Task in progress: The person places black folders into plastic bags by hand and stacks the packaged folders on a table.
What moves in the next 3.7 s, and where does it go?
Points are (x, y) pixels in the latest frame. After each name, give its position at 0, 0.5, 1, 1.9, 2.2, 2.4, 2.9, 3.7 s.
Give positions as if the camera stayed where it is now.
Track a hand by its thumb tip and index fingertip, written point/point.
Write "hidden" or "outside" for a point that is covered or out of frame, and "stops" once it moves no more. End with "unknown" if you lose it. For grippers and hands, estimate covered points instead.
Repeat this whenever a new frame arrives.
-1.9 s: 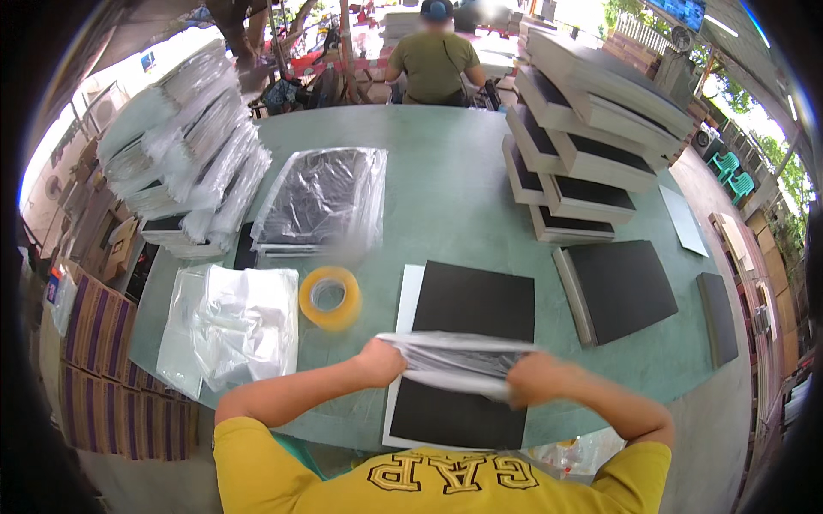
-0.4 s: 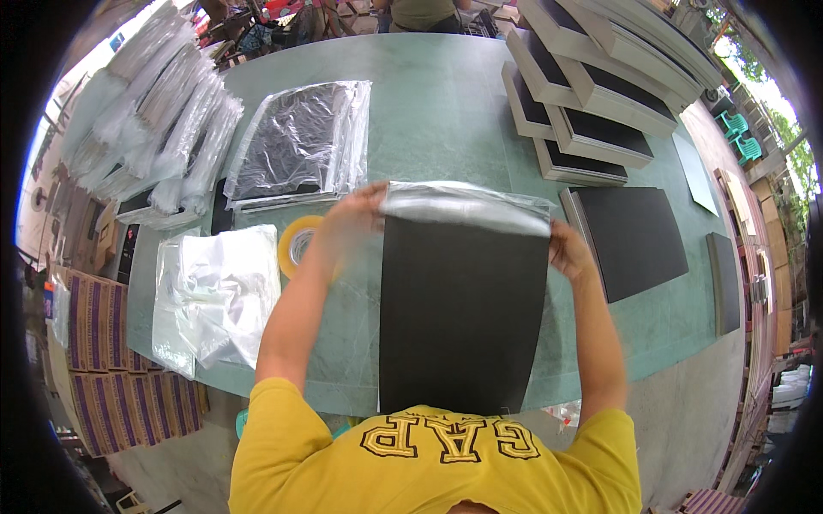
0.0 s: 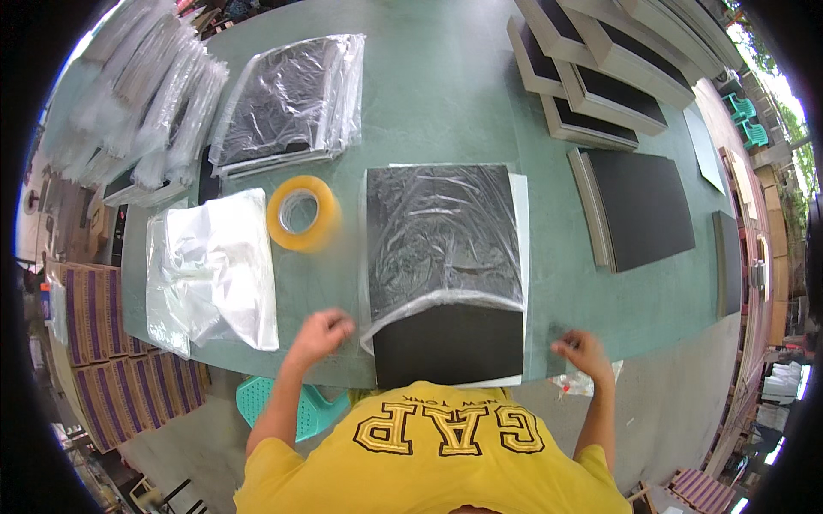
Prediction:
black and white folder: (445, 272) (450, 281) (458, 278) (292, 78) (270, 89) (275, 105) stops
clear plastic bag: (444, 242) (455, 229) (458, 278) (293, 77) (270, 89) (275, 105) stops
left hand: (354, 327)/(350, 324) (387, 266)/(396, 249) (362, 387)/(365, 376) (221, 165)/(228, 156) (260, 143)/(267, 140) (274, 150)/(279, 148) (224, 195)/(223, 202) (124, 274)/(132, 268)
right hand: (550, 351)/(560, 345) (512, 289)/(509, 270) (524, 394)/(526, 376) (510, 371)/(502, 375) (512, 342)/(503, 345) (512, 340)/(503, 343) (519, 345)/(511, 344) (511, 340)/(503, 340)

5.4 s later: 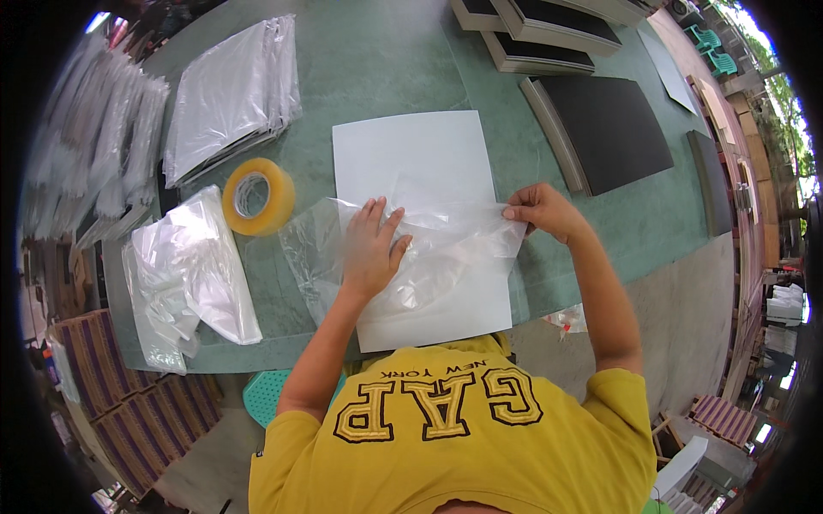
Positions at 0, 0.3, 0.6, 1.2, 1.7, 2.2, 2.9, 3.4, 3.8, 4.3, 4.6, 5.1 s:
black and white folder: (422, 229) (422, 229) (422, 229) (422, 229) (422, 229) (422, 229) (422, 229) (422, 229) (427, 232) (425, 205) (438, 214) (445, 221)
clear plastic bag: (405, 257) (405, 258) (391, 258) (409, 267) (416, 275) (415, 264) (421, 200) (460, 216) (409, 136) (412, 93) (435, 174) (441, 205)
left hand: (404, 238)/(398, 213) (400, 236)/(393, 214) (447, 238)/(441, 240) (436, 236)/(427, 233) (403, 221)/(421, 218) (350, 274)/(352, 268) (353, 267)/(347, 250) (373, 304)/(364, 300) (314, 139)/(324, 116) (286, 100)/(299, 89) (340, 262)/(346, 264) (460, 320)/(452, 278)
right hand: (502, 210)/(510, 220) (496, 224)/(504, 227) (462, 216)/(465, 229) (499, 179)/(492, 162) (454, 281)/(435, 273) (496, 320)/(452, 320) (493, 237)/(496, 224) (522, 135)/(513, 118) (491, 130)/(477, 110) (522, 80)/(507, 74) (527, 238)/(526, 242) (447, 291)/(445, 274)

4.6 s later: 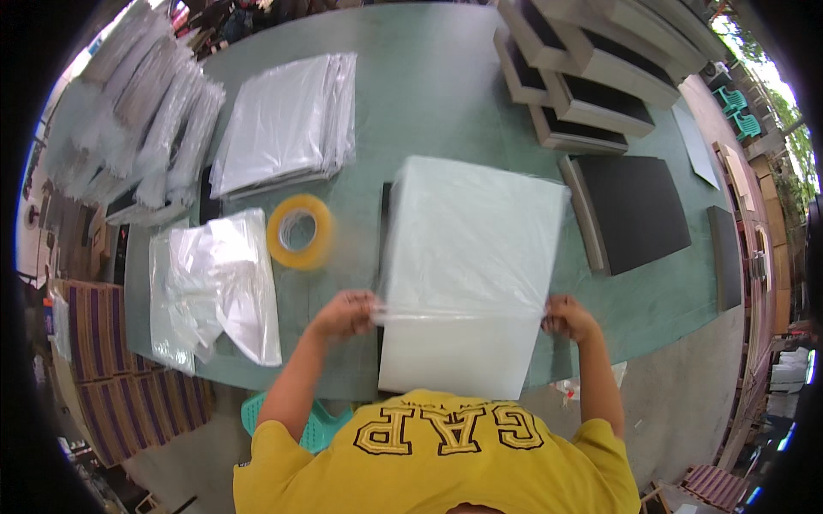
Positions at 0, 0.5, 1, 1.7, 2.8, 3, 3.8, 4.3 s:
black and white folder: (468, 276) (475, 287) (457, 299) (443, 292) (280, 124) stops
clear plastic bag: (471, 239) (473, 270) (458, 283) (444, 287) (280, 124) stops
clear plastic bag: hidden hidden hidden hidden hidden (202, 298) (396, 253) (431, 276)
left hand: (372, 308)/(376, 310) (474, 378)/(474, 339) (362, 359)/(366, 348) (395, 372)/(404, 352) (209, 193)/(198, 188) (214, 262)/(198, 261) (441, 269)/(428, 241) (422, 249)/(429, 251)
right hand: (546, 309)/(544, 313) (466, 350)/(467, 334) (532, 362)/(535, 340) (502, 413)/(491, 411) (536, 325)/(529, 323) (522, 321)/(515, 321) (477, 299)/(479, 298) (448, 268)/(440, 241)

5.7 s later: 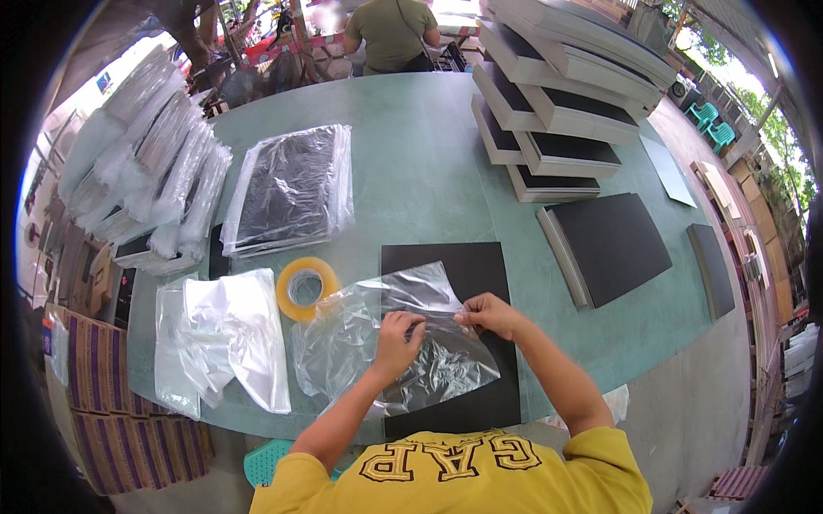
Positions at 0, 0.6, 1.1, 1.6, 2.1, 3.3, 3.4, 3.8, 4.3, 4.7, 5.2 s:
black and white folder: (449, 337) (449, 337) (449, 337) (449, 337) (449, 337) (451, 337) (449, 332) (454, 319) (453, 327) (440, 336) (440, 336)
clear plastic bag: (392, 341) (397, 321) (423, 327) (472, 361) (430, 337) (447, 258) (446, 254) (456, 231) (452, 258) (437, 320) (439, 320)
left hand: (421, 326)/(418, 321) (325, 305)/(321, 307) (443, 326)/(429, 324) (428, 325)/(433, 327) (375, 356)/(372, 336) (375, 258)/(385, 241) (375, 253)/(385, 244) (366, 227)/(378, 215) (361, 288)/(363, 295) (374, 361)/(379, 365) outside
right hand: (453, 316)/(462, 324) (499, 303)/(497, 315) (459, 341)/(467, 329) (498, 355)/(474, 348) (488, 384)/(490, 365) (513, 250)/(501, 239) (511, 248)/(498, 239) (545, 232)/(530, 214) (554, 294)/(542, 303) (537, 364)/(545, 362) (466, 385)/(467, 367)

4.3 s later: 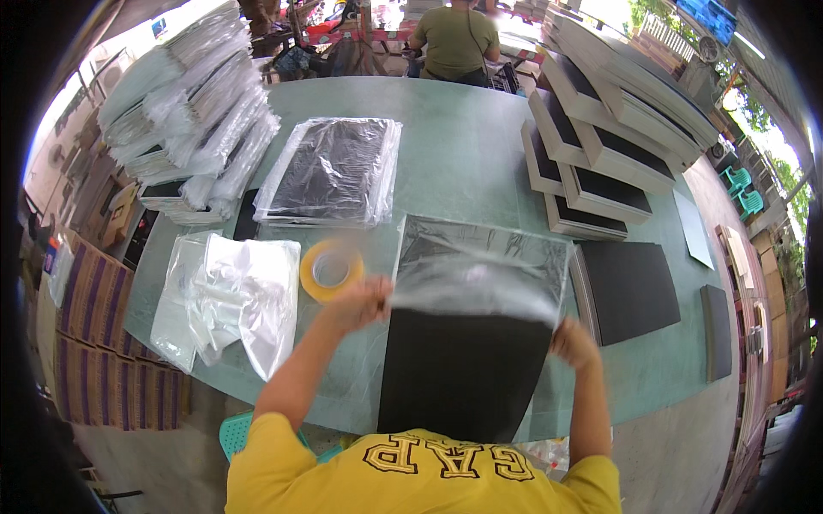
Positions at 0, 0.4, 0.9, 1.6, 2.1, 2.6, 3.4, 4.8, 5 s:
black and white folder: (465, 337) (451, 343) (451, 343) (451, 342) (452, 349) (399, 216) (324, 169) stops
clear plastic bag: (478, 270) (452, 326) (453, 327) (454, 324) (452, 350) (399, 217) (324, 169) stops
clear plastic bag: hidden hidden hidden hidden hidden hidden hidden (347, 300) (414, 310)
clear plastic bag: hidden hidden hidden hidden hidden hidden hidden (318, 320) (360, 300)
left hand: (384, 282)/(385, 289) (383, 354)/(387, 360) outside (374, 372)/(377, 362) (365, 429)/(363, 423) (342, 297)/(343, 278) (314, 207)/(315, 207) (330, 248)/(328, 259) (433, 292)/(426, 281)
right hand: (565, 324)/(551, 330) (534, 389)/(542, 388) (463, 396)/(468, 378) (521, 400)/(530, 383) (513, 439)/(513, 437) (510, 427)/(505, 430) (505, 404)/(500, 402) (413, 351)/(417, 312) (452, 333)/(447, 322)

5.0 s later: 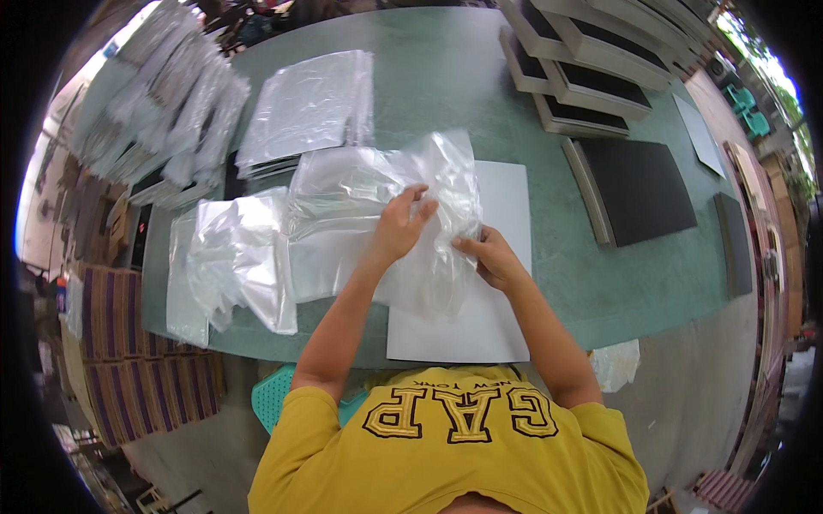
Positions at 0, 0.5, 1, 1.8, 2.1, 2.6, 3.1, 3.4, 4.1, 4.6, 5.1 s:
black and white folder: (460, 263) (460, 263) (460, 263) (460, 263) (460, 263) (460, 263) (460, 263) (460, 263) (460, 263) (460, 263) (469, 224)
clear plastic bag: (411, 225) (420, 244) (451, 253) (456, 267) (457, 270) (439, 250) (426, 268) (425, 287) (452, 233) (459, 183) (470, 137)
clear plastic bag: (354, 225) (375, 229) (377, 229) (394, 231) (397, 233) (356, 258) (410, 286) (343, 306) (343, 197) stops
left hand: (427, 203)/(420, 194) (465, 249)/(455, 221) (417, 237)/(425, 228) (468, 240)/(456, 247) (495, 254)/(480, 251) (493, 306)/(490, 281) (428, 196)/(446, 181) (454, 271)/(461, 265) (378, 256)/(376, 246) (376, 183)/(385, 166) (386, 136)/(391, 130)
right hand: (454, 243)/(449, 234) (478, 239)/(471, 244) (527, 237)/(520, 236) (508, 231)/(506, 229) (501, 239)/(491, 241) (516, 237)/(519, 232) (477, 335)/(458, 323) (522, 312)/(510, 296) (520, 288)/(527, 282) (536, 190)/(526, 170) (558, 138)/(548, 135)

